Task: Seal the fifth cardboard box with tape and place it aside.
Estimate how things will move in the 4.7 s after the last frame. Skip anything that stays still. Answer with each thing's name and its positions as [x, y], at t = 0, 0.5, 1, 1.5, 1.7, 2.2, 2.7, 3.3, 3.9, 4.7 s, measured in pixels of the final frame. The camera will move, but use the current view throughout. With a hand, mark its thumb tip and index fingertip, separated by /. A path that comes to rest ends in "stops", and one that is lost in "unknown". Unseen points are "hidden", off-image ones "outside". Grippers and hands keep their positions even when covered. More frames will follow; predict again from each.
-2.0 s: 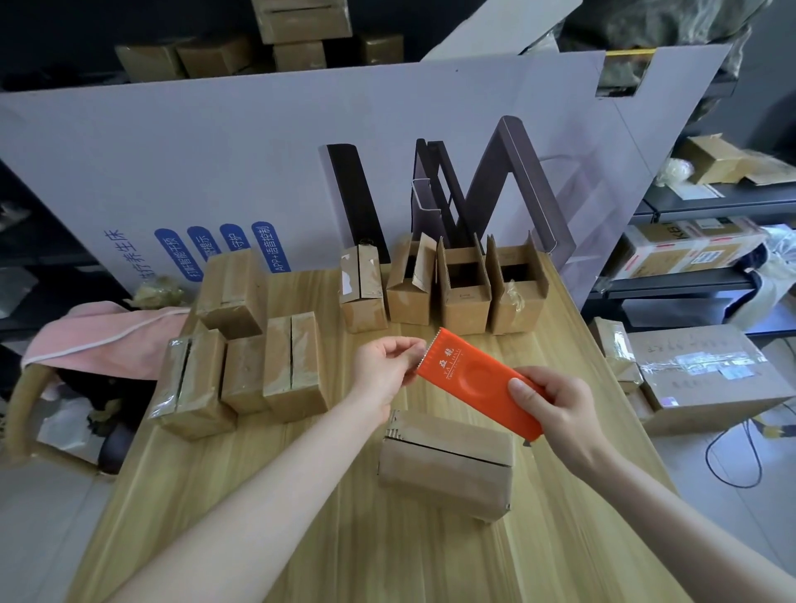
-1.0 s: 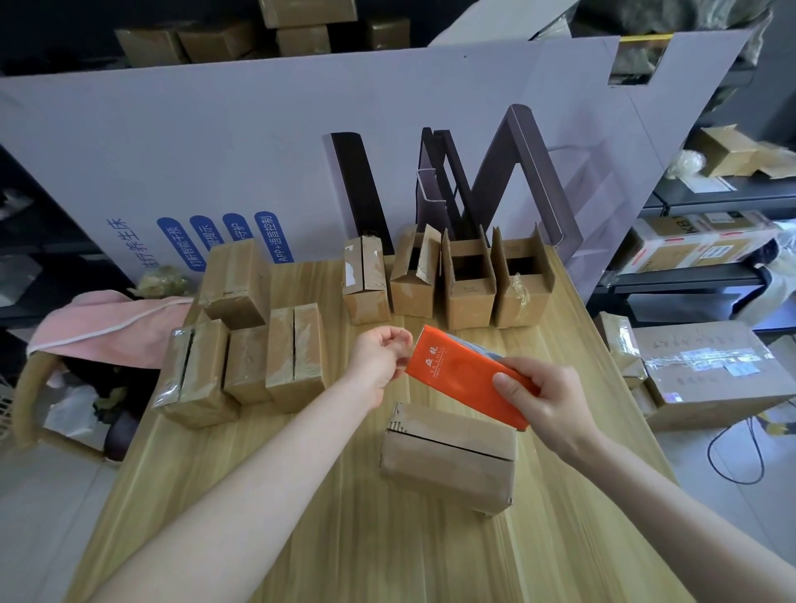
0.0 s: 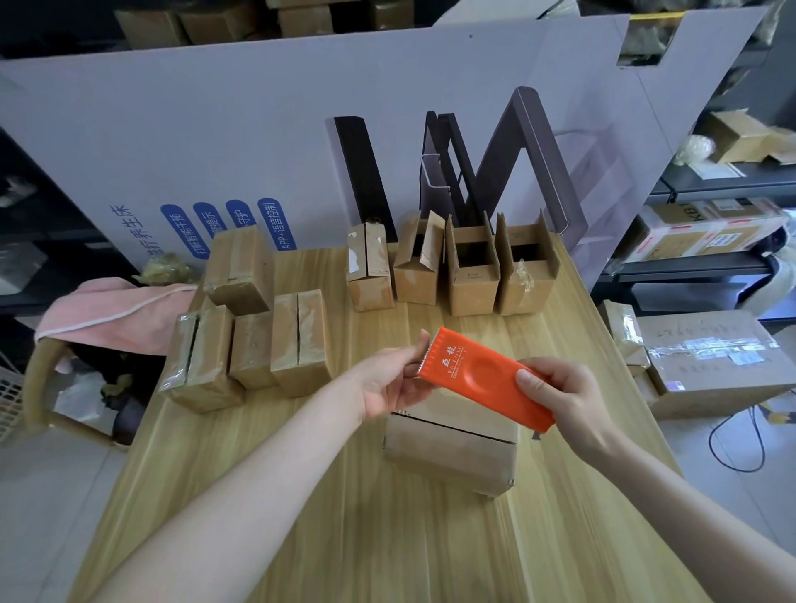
orange tape dispenser: [486, 379] [488, 372] [480, 377] [458, 379] [503, 402] [511, 430] [500, 428] [500, 428] [617, 470] [542, 460]
left hand: [430, 330]/[440, 362] [424, 339]/[439, 356] [413, 359]/[421, 351] [397, 363]/[412, 354] [351, 372]/[367, 358] [368, 425]/[376, 409] [382, 418]/[387, 410] [433, 392]/[432, 362] [451, 398]/[444, 400] [467, 420]/[452, 397]
right hand: [517, 372]/[502, 379] [517, 365]/[502, 372] [507, 380]/[492, 376] [478, 380]/[471, 383] [523, 400]/[518, 404] [525, 415]/[528, 428] [518, 410]/[523, 421] [519, 411]/[526, 424] [636, 463]/[634, 470] [553, 431]/[557, 439]

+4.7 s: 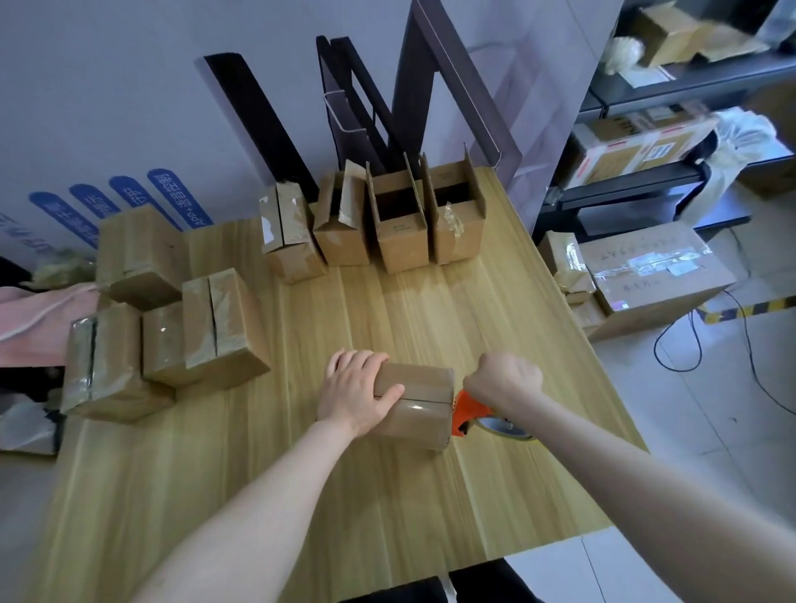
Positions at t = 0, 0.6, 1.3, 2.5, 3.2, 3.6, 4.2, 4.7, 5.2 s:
orange tape dispenser: [473, 412] [427, 360] [406, 367] [486, 403] [434, 391] [403, 367] [420, 365] [399, 340] [405, 337]
plain brown cardboard box: [400, 403] [352, 436] [347, 439] [347, 439] [347, 439] [357, 442] [374, 425] [388, 399] [390, 393]
left hand: [398, 383]/[385, 361] [340, 386]/[321, 370] [333, 329]/[356, 346] [325, 347]/[329, 356] [324, 355]/[315, 355] [351, 368]/[338, 359] [332, 369]/[327, 376] [323, 367]/[310, 362] [336, 344]/[344, 363]
right hand: [482, 381]/[486, 389] [455, 356]/[445, 361] [434, 364]/[423, 364] [505, 400]/[504, 407] [446, 383]/[460, 388] [421, 381]/[421, 382] [428, 357]/[448, 362] [416, 328]/[424, 351] [422, 328]/[430, 351]

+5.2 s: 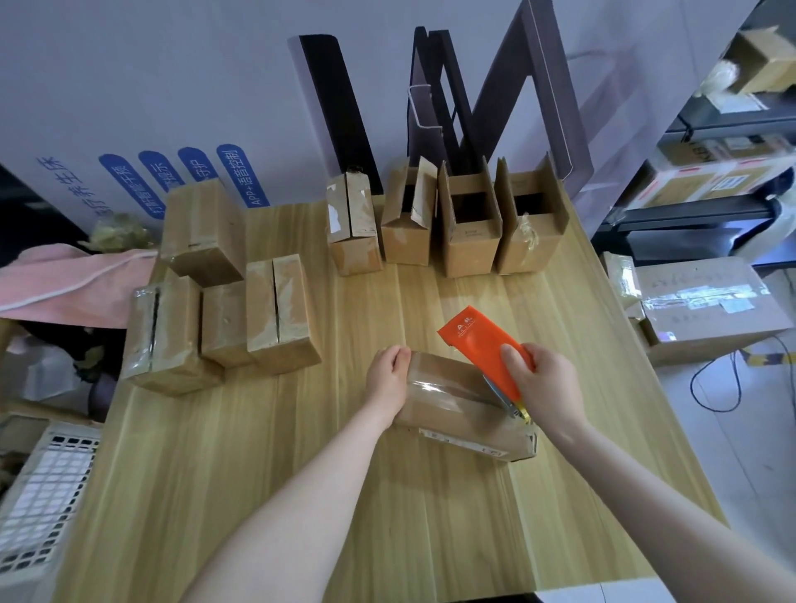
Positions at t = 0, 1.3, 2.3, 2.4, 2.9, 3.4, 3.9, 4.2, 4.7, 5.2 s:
orange tape dispenser: [486, 352] [504, 360] [536, 352] [586, 381] [577, 402] [517, 393] [500, 378] [481, 361] [506, 347] [490, 351]
plain brown cardboard box: [464, 408] [428, 428] [424, 429] [424, 429] [424, 429] [424, 429] [434, 435] [432, 433] [466, 408] [465, 410]
left hand: [404, 348]/[411, 368] [417, 417]/[390, 386] [381, 295]/[391, 287] [360, 300]/[365, 294] [396, 326]/[393, 328] [403, 358]/[409, 353] [425, 360]/[405, 349] [424, 361]/[413, 351] [412, 377]/[394, 390] [407, 352]/[392, 338]
right hand: [508, 345]/[511, 369] [534, 360]/[521, 372] [563, 354]/[561, 359] [617, 377]/[606, 378] [600, 396]/[596, 403] [536, 384]/[548, 389] [519, 369]/[534, 384] [500, 359]/[497, 370] [522, 343]/[534, 355] [517, 344]/[513, 370]

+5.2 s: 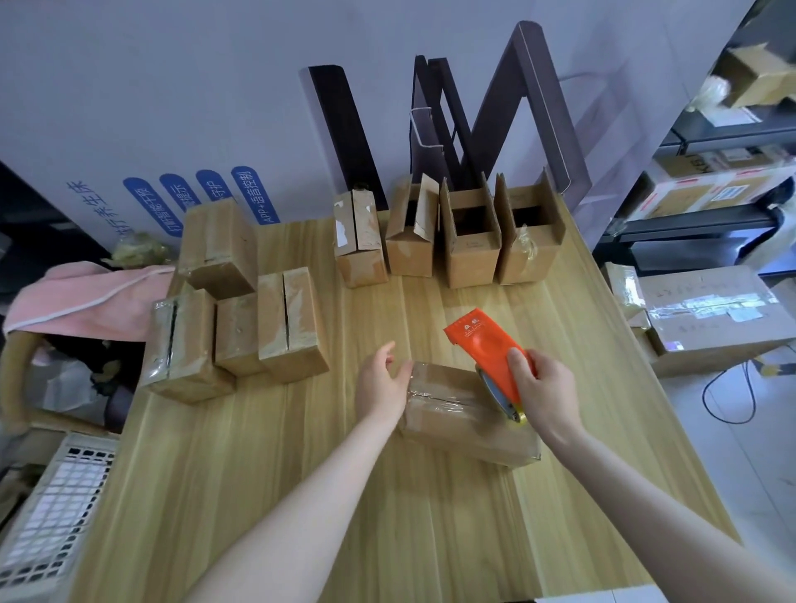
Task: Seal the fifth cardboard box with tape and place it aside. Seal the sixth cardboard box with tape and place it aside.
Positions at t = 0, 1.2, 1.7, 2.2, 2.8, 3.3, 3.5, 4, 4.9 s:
orange tape dispenser: [490, 356] [509, 347] [507, 233] [396, 223] [394, 235] [435, 268] [457, 282] [527, 327] [528, 386]
plain brown cardboard box: [468, 414] [483, 418] [385, 304] [251, 177] [281, 226] [286, 235] stops
cardboard box with white label: [359, 237] [359, 237] [359, 237] [359, 237] [359, 237] [354, 218] [355, 241] [447, 364] [468, 431]
left hand: [411, 358]/[396, 346] [457, 453]/[456, 367] [385, 336]/[329, 280] [268, 180]/[209, 179] [306, 222]/[269, 204] [376, 234]/[339, 217] [379, 258]/[340, 239] [456, 405]/[428, 351] [457, 340]/[455, 357]
right hand: [515, 348]/[512, 373] [542, 344]/[533, 367] [545, 223]/[527, 254] [426, 217]/[411, 230] [414, 229]/[405, 242] [461, 266]/[447, 278] [483, 282]/[467, 296] [558, 323]/[546, 339] [565, 380]/[546, 389]

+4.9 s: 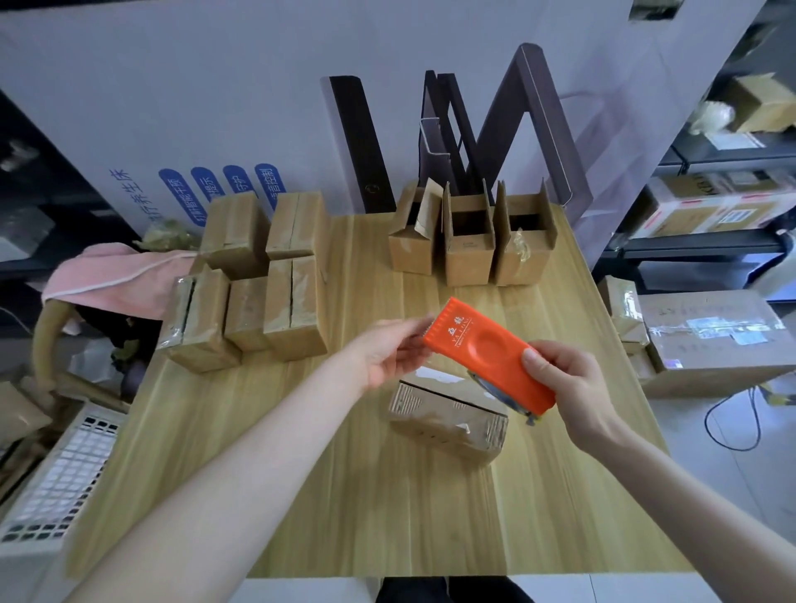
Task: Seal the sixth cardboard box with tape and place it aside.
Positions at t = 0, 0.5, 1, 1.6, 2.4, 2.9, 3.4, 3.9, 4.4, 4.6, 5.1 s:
orange tape dispenser: [490, 356] [466, 355] [521, 382] [517, 408] [514, 409] [515, 411] [547, 430] [538, 437] [534, 435] [538, 410] [520, 374]
cardboard box with white label: [448, 416] [448, 416] [448, 416] [448, 416] [448, 416] [450, 409] [455, 413] [459, 411] [459, 412] [442, 407] [408, 434]
left hand: [435, 317]/[432, 332] [418, 323]/[412, 325] [357, 335]/[368, 327] [355, 354]/[355, 360] [395, 389]/[397, 390] [401, 366]/[403, 365] [471, 381]/[460, 390] [473, 379]/[460, 391] [487, 407]/[475, 389] [462, 390]/[441, 373] [431, 336]/[445, 343]
right hand: [521, 350]/[506, 360] [492, 349]/[484, 358] [543, 370]/[542, 383] [532, 390]/[536, 402] [538, 393]/[542, 408] [539, 397]/[544, 411] [568, 425]/[569, 437] [557, 426]/[574, 442] [546, 405]/[548, 415] [557, 394]/[564, 411] [554, 381]/[538, 380]

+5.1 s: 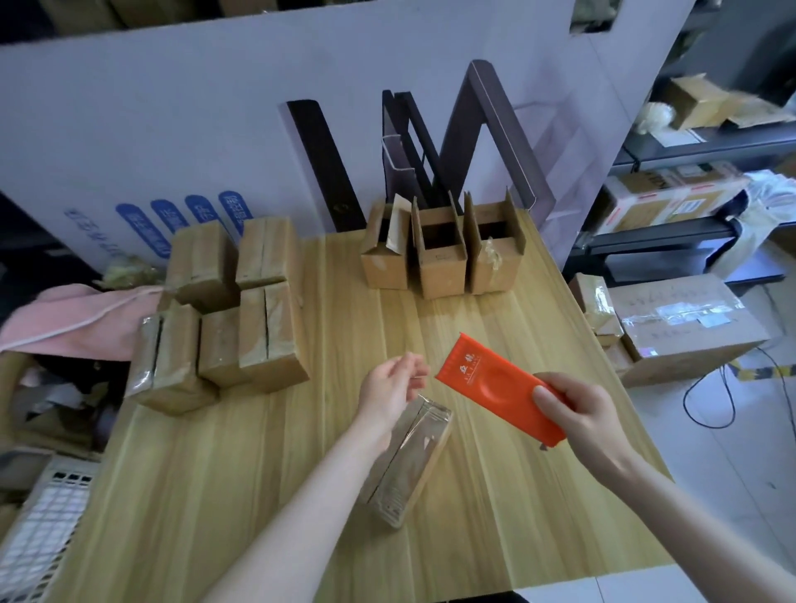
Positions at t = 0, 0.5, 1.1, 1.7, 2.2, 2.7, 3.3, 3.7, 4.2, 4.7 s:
orange tape dispenser: [501, 388] [482, 387] [473, 379] [543, 430] [497, 431] [472, 417] [453, 417] [474, 377] [465, 390] [466, 390]
cardboard box with white label: [405, 460] [405, 460] [405, 460] [405, 460] [405, 460] [399, 460] [400, 459] [443, 435] stops
left hand: [411, 356]/[425, 362] [416, 341]/[433, 361] [418, 353]/[415, 354] [372, 366]/[370, 371] [386, 389]/[386, 394] [399, 384]/[401, 389] [404, 392]/[407, 387] [392, 403]/[396, 419] [408, 379]/[397, 366] [412, 377]/[423, 387]
right hand: [534, 391]/[519, 392] [512, 385]/[502, 390] [500, 376]/[489, 381] [568, 427]/[564, 437] [514, 425]/[521, 424] [485, 409]/[498, 417] [461, 425]/[461, 430] [491, 371]/[504, 391] [489, 384]/[493, 414] [488, 384]/[492, 411]

